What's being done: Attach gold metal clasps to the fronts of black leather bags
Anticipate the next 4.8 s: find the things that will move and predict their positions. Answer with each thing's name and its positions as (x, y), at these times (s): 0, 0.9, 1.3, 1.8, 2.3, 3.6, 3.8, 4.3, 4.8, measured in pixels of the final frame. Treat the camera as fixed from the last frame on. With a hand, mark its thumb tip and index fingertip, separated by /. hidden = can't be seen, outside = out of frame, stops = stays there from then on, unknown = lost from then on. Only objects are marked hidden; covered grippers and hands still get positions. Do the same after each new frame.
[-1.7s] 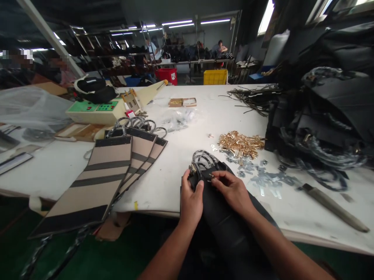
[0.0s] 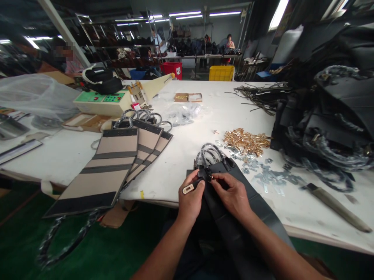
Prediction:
black leather bag panel: (237, 219) (234, 216) (234, 216) (229, 213) (245, 212) (240, 206) (240, 207) (237, 212) (242, 212)
gold clasp with black strap: (190, 187) (191, 188) (193, 189) (189, 185) (223, 172) stops
left hand: (204, 180)/(199, 170) (202, 181)/(201, 171) (201, 182)/(202, 171) (201, 176)/(196, 168) (199, 171)/(193, 157) (263, 156)/(257, 155) (257, 150)/(253, 149) (228, 166)/(222, 159) (228, 165)/(221, 161)
right hand: (214, 180)/(211, 178) (209, 180)/(206, 179) (208, 179)/(205, 177) (215, 168)/(216, 170) (250, 156)/(249, 156) (235, 173)/(231, 174) (239, 170)/(235, 172) (246, 164)/(242, 164) (248, 164)/(245, 163)

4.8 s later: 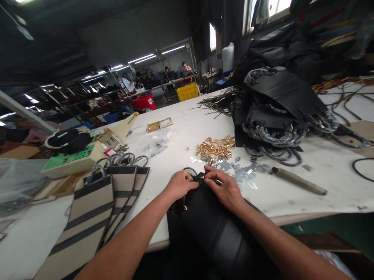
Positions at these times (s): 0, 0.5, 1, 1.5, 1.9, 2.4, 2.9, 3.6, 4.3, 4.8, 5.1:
black leather bag panel: (216, 230) (219, 233) (222, 234) (224, 234) (225, 236) stops
gold clasp with black strap: (207, 173) (215, 176) (218, 181) (219, 182) (219, 182) (219, 179) (225, 171) (222, 170) (220, 170) (223, 173) (214, 186)
left hand: (198, 185)/(191, 183) (194, 189)/(189, 186) (202, 186)/(193, 185) (203, 185)/(194, 187) (203, 186)/(194, 189) (204, 187)/(195, 191) (205, 188)/(198, 191) (204, 188)/(193, 190) (203, 189)/(196, 192) stops
right hand: (207, 180)/(205, 180) (210, 176)/(210, 177) (214, 181)/(212, 182) (214, 184)/(212, 183) (213, 183)/(214, 184) (213, 184)/(210, 180) (213, 183)/(208, 182) (212, 184)/(207, 179) (210, 185)/(206, 185) (212, 189)/(207, 186) (213, 189)/(210, 189)

